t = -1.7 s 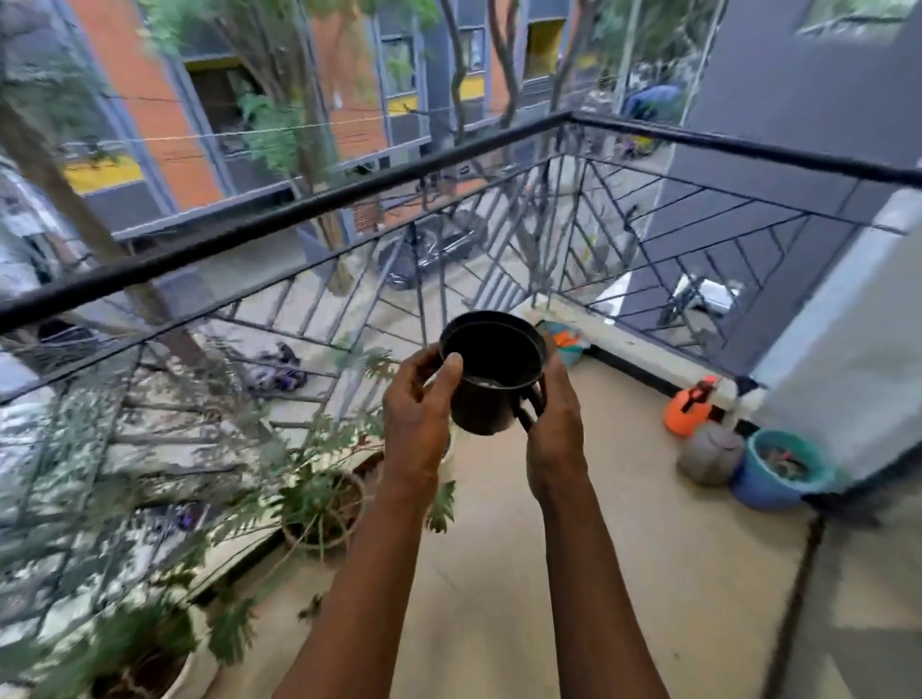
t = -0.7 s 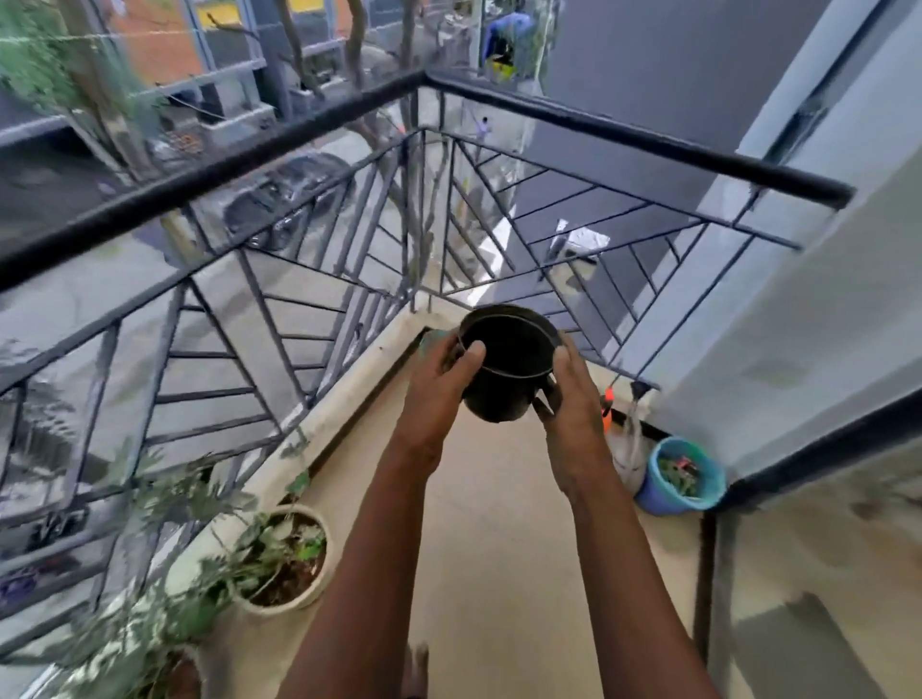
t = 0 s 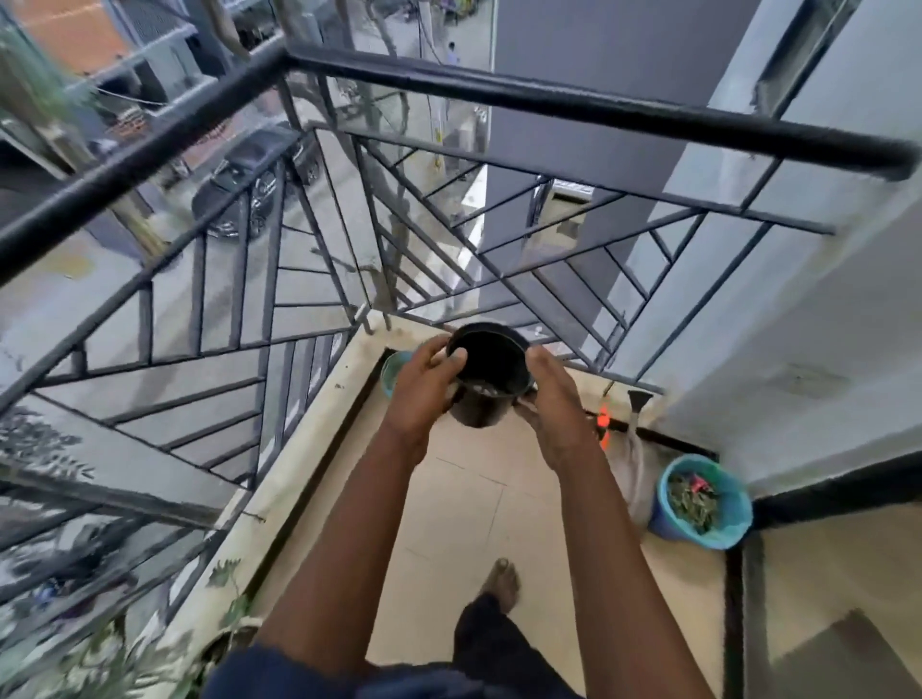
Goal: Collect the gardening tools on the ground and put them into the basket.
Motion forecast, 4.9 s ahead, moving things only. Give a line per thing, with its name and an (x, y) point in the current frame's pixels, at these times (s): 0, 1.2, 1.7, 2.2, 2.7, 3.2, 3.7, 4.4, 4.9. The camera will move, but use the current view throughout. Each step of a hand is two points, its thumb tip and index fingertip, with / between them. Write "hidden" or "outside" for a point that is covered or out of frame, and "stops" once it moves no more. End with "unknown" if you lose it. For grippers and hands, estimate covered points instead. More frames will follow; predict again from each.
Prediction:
small black plastic pot: (487, 372) (473, 381) (472, 392) (471, 390) (471, 390) (471, 390) hidden hidden hidden
left hand: (463, 352)/(457, 338) (464, 379)/(459, 384) (467, 396)/(462, 400) (455, 396)/(444, 396) (384, 284)/(361, 277) (302, 390)/(261, 395) outside outside unknown
right hand: (529, 347)/(522, 341) (489, 375)/(485, 375) (480, 377)/(478, 384) (476, 373)/(484, 360) (392, 270)/(383, 256) (309, 374)/(283, 361) (326, 688)/(274, 681) outside outside

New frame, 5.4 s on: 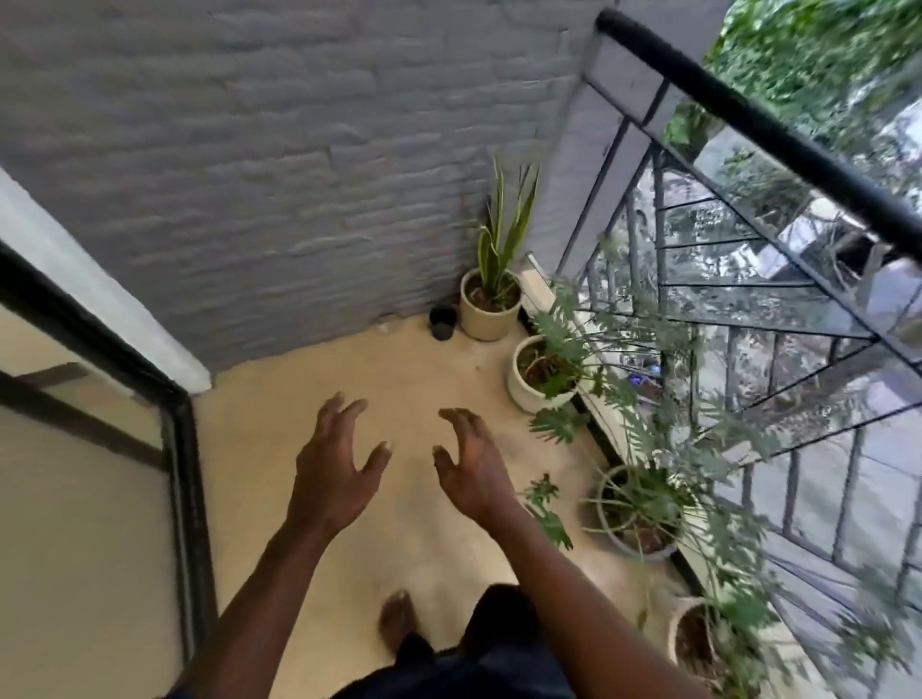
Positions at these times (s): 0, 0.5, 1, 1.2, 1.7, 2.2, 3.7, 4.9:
small black plastic pot: (442, 321) (442, 321) (442, 321) (442, 321) (442, 321) (442, 321) (441, 279) hidden
left hand: (387, 444)/(365, 403) (375, 308)/(374, 283) (392, 248)/(394, 228) (398, 236)/(401, 222) (391, 229)/(402, 222) (409, 275)/(414, 270) (433, 260)/(437, 257) unknown
right hand: (437, 451)/(443, 414) (426, 330)/(428, 317) (447, 278)/(457, 269) (449, 272)/(461, 269) (431, 243)/(444, 251) (428, 290)/(436, 298) (447, 269)/(454, 275) unknown

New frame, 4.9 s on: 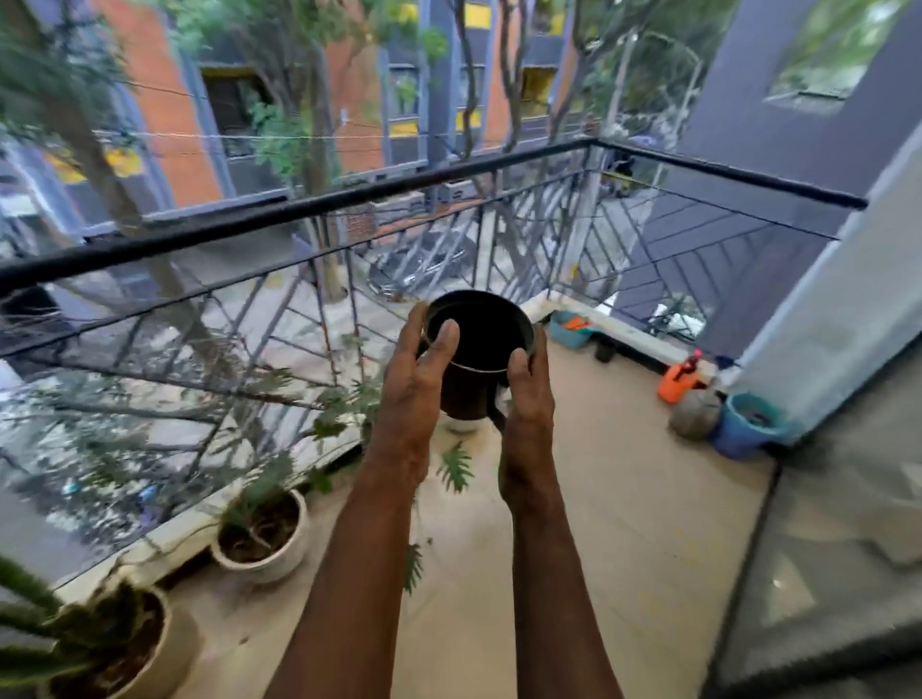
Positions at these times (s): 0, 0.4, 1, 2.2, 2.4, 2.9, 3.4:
small black plastic pot: hidden hidden (705, 262) (711, 225) (694, 251) (671, 276) (646, 336)

